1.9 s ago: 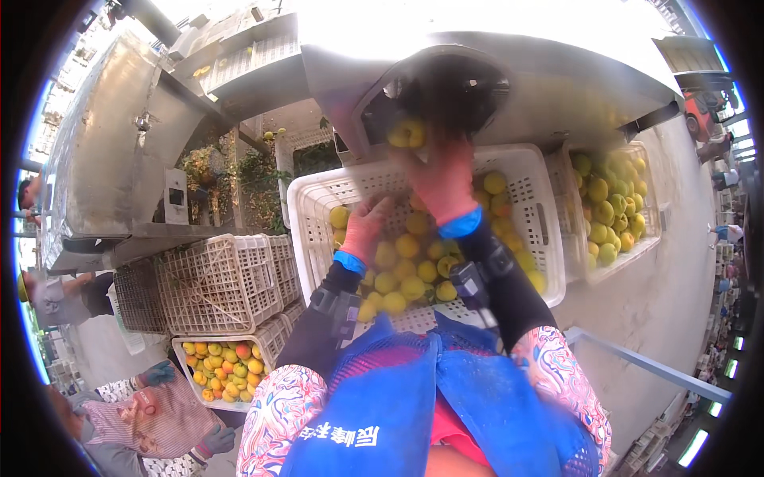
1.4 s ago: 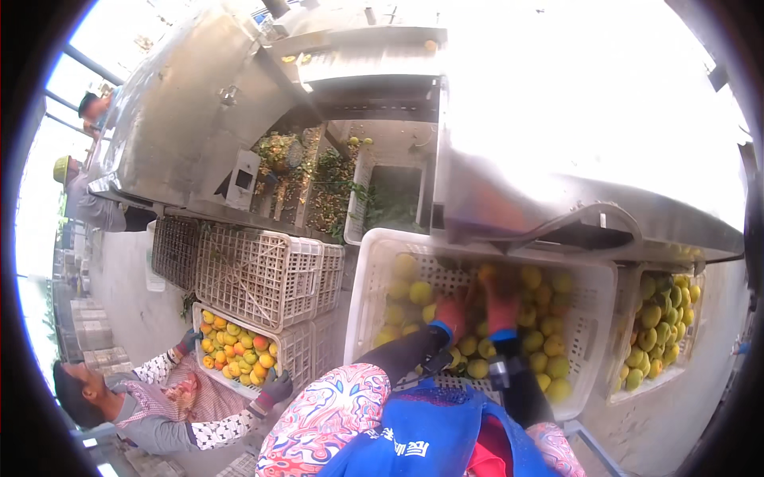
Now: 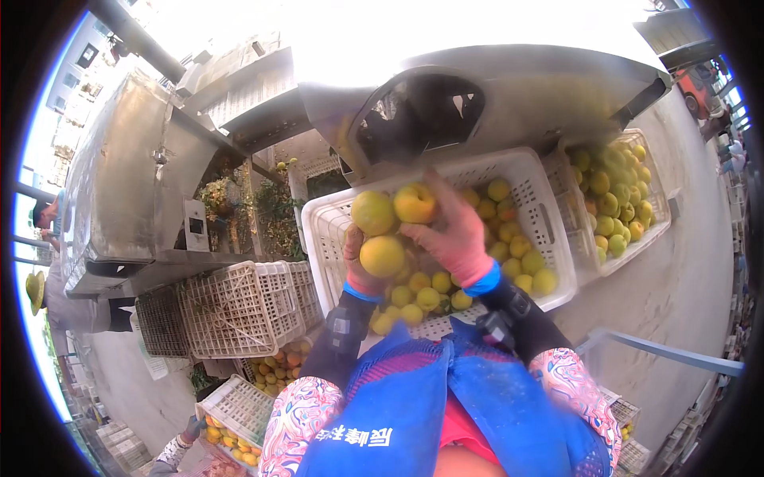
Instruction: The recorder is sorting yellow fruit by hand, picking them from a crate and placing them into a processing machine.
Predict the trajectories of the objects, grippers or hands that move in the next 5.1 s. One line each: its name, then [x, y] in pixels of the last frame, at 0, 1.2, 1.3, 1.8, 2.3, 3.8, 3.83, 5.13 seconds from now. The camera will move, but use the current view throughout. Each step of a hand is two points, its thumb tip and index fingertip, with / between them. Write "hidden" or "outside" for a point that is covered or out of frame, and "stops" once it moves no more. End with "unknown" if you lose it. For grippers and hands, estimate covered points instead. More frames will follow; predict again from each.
yellow-green fruit: [372, 212] [413, 167] [411, 166] [407, 152] hidden hidden hidden hidden
yellow fruit: [382, 255] [410, 225] [409, 219] [408, 225] [390, 201] hidden hidden hidden
left hand: [343, 225]/[384, 200] [416, 201]/[416, 176] [424, 206]/[418, 177] [416, 218]/[412, 195] [397, 201]/[404, 188] [442, 281]/[447, 273] [444, 280]/[448, 272] [371, 251]/[390, 204]
right hand: [407, 228]/[429, 167] [402, 182]/[429, 132] [401, 177]/[427, 128] [401, 165]/[413, 121] [394, 139]/[408, 106] [453, 215]/[460, 208] [448, 219]/[457, 211] [411, 247]/[428, 191]

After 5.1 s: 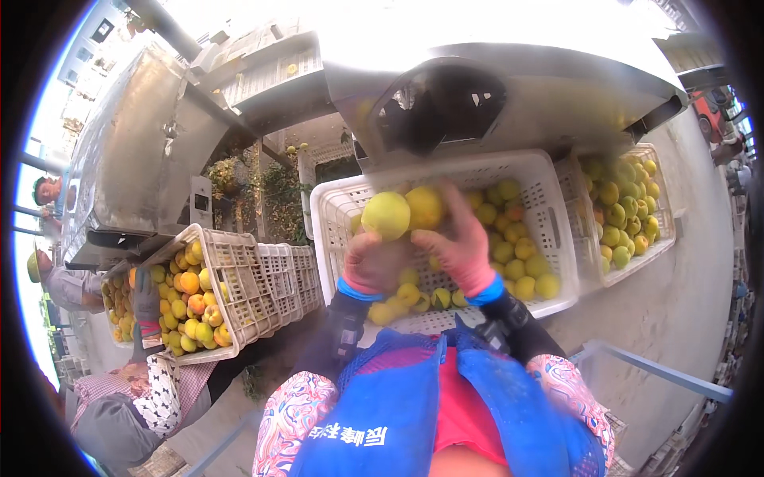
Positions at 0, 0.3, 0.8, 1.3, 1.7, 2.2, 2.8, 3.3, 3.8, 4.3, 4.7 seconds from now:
yellow fruit: [424, 207] [415, 196] [422, 160] hidden hidden hidden hidden hidden hidden hidden hidden
yellow-green fruit: [386, 216] [381, 204] [379, 186] [372, 178] [403, 162] hidden hidden hidden hidden hidden hidden
yellow-orange fruit: hidden hidden hidden hidden hidden hidden [437, 223] [418, 187] [421, 148] hidden hidden
yellow-green fruit: hidden hidden hidden hidden hidden hidden [403, 217] [380, 208] [385, 191] [394, 186] [407, 181]
left hand: [374, 236]/[397, 191] [361, 227]/[394, 181] [361, 202]/[386, 173] [339, 170]/[386, 171] [387, 182]/[406, 175] [425, 238]/[427, 218] [388, 203]/[416, 203] [346, 208]/[393, 184] [349, 191]/[393, 168] [366, 178]/[406, 170] [374, 164]/[413, 161]
right hand: [414, 235]/[436, 182] [413, 223]/[413, 168] [412, 185]/[438, 132] [384, 163]/[397, 110] [391, 184]/[417, 129] [436, 173]/[430, 154] [439, 240]/[431, 213] [407, 216]/[431, 163] [418, 164]/[429, 127] [391, 208]/[402, 152] [397, 207]/[425, 146]

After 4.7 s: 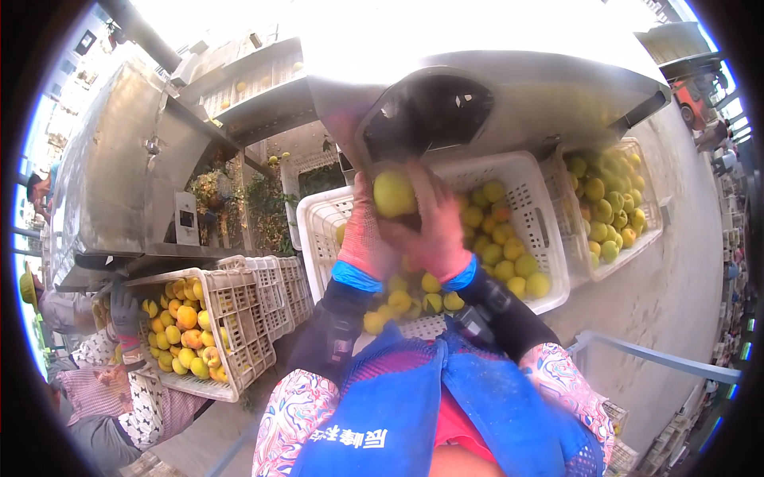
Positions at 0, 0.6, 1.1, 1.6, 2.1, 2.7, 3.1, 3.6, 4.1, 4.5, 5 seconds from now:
yellow-green fruit: [395, 193] [402, 163] hidden hidden hidden hidden hidden hidden hidden hidden hidden
yellow fruit: hidden hidden hidden hidden [419, 202] [403, 153] hidden hidden hidden hidden hidden
yellow-green fruit: hidden hidden hidden [410, 228] [383, 205] [368, 211] [373, 200] [407, 158] hidden hidden hidden
yellow-green fruit: hidden hidden hidden hidden [399, 247] [384, 248] [386, 251] [409, 234] [394, 196] [395, 194] hidden
left hand: [360, 178]/[399, 172] [409, 214]/[414, 212] [447, 270]/[440, 252] [424, 250]/[417, 231] [358, 206]/[401, 191] [343, 215]/[386, 199] [345, 193]/[400, 198] [370, 181]/[423, 189] [375, 194]/[393, 180] [369, 169]/[396, 163] [443, 282]/[437, 266]
right hand: [386, 220]/[411, 158] [389, 174]/[413, 123] [451, 203]/[452, 190] [436, 228]/[440, 208] [409, 219]/[426, 167] [407, 163]/[407, 134] [386, 194]/[384, 151] [406, 176]/[414, 134] [405, 142]/[416, 106] [393, 220]/[406, 151] [413, 126]/[413, 105]

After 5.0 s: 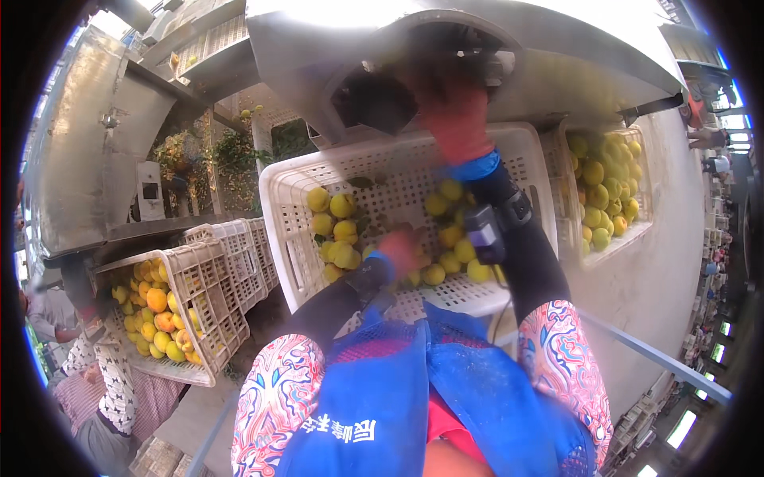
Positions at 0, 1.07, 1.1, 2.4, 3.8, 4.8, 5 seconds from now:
yellow-green fruit: hidden hidden hidden hidden [353, 190] [392, 139] [386, 117]
left hand: [423, 255]/[418, 237] [337, 182]/[369, 156] [335, 181]/[367, 154] [350, 193]/[316, 182] [312, 190]/[375, 180] [339, 152]/[390, 163] [340, 163]/[382, 175]
right hand: [404, 85]/[407, 60] [391, 212]/[411, 148] [389, 211]/[412, 145] [381, 103]/[387, 72] [371, 114]/[398, 77] [371, 170]/[415, 103] [367, 125]/[416, 76]

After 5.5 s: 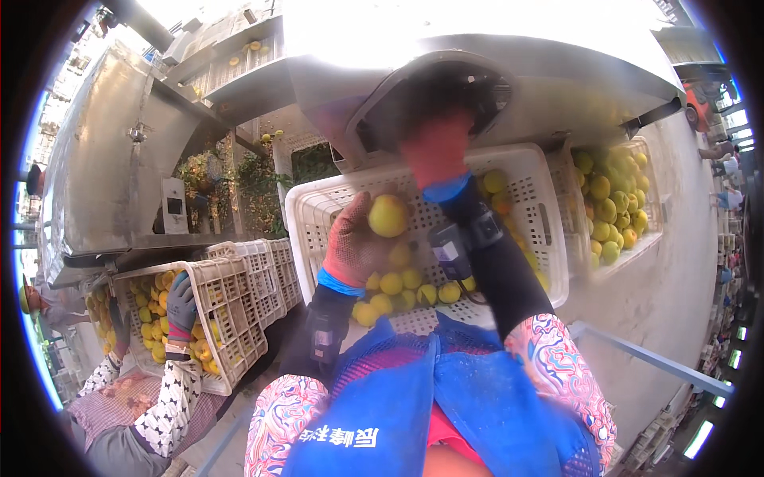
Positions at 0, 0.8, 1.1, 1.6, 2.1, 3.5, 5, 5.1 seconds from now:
yellow fruit with blush: [388, 216] [393, 197] [399, 188] hidden hidden hidden hidden hidden
yellow fruit: hidden hidden hidden hidden hidden [382, 225] [377, 201] [382, 196]
left hand: [368, 201]/[392, 188] [359, 186]/[396, 175] [370, 156]/[394, 157] [406, 266]/[401, 240] [406, 244]/[395, 238] [309, 200]/[366, 167] [358, 188]/[377, 168] [359, 187]/[379, 166]
right hand: [393, 124]/[413, 96] [381, 224]/[397, 158] [380, 216]/[406, 149] [403, 127]/[407, 101] [454, 258]/[458, 253] [395, 169]/[425, 111] [372, 221]/[382, 161] [373, 224]/[383, 162]

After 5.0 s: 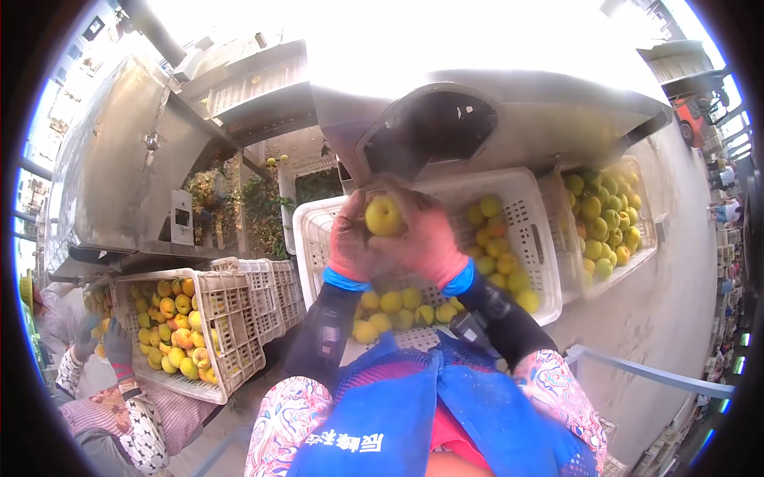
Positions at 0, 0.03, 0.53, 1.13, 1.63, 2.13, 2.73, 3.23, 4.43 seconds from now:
yellow fruit: hidden hidden hidden hidden hidden [409, 239] [412, 230] [414, 168] hidden
yellow-green fruit: hidden hidden hidden hidden hidden [375, 238] [366, 235] [373, 220] hidden
yellow-green fruit: hidden hidden hidden hidden [386, 280] [383, 272] [376, 281] [384, 259] [397, 243]
left hand: [366, 202]/[385, 185] [368, 202]/[387, 184] [422, 321]/[431, 300] [397, 273]/[380, 265] [384, 252]/[383, 252] [350, 232]/[394, 224] [323, 235]/[389, 206] [351, 218]/[379, 199] [374, 186]/[411, 206]
right hand: [378, 233]/[389, 179] [379, 236]/[390, 180] [408, 157]/[415, 132] [436, 246]/[437, 230] [407, 261]/[407, 249] [421, 240]/[415, 212] [414, 256]/[431, 184] [394, 178]/[428, 141] [413, 150]/[429, 124]

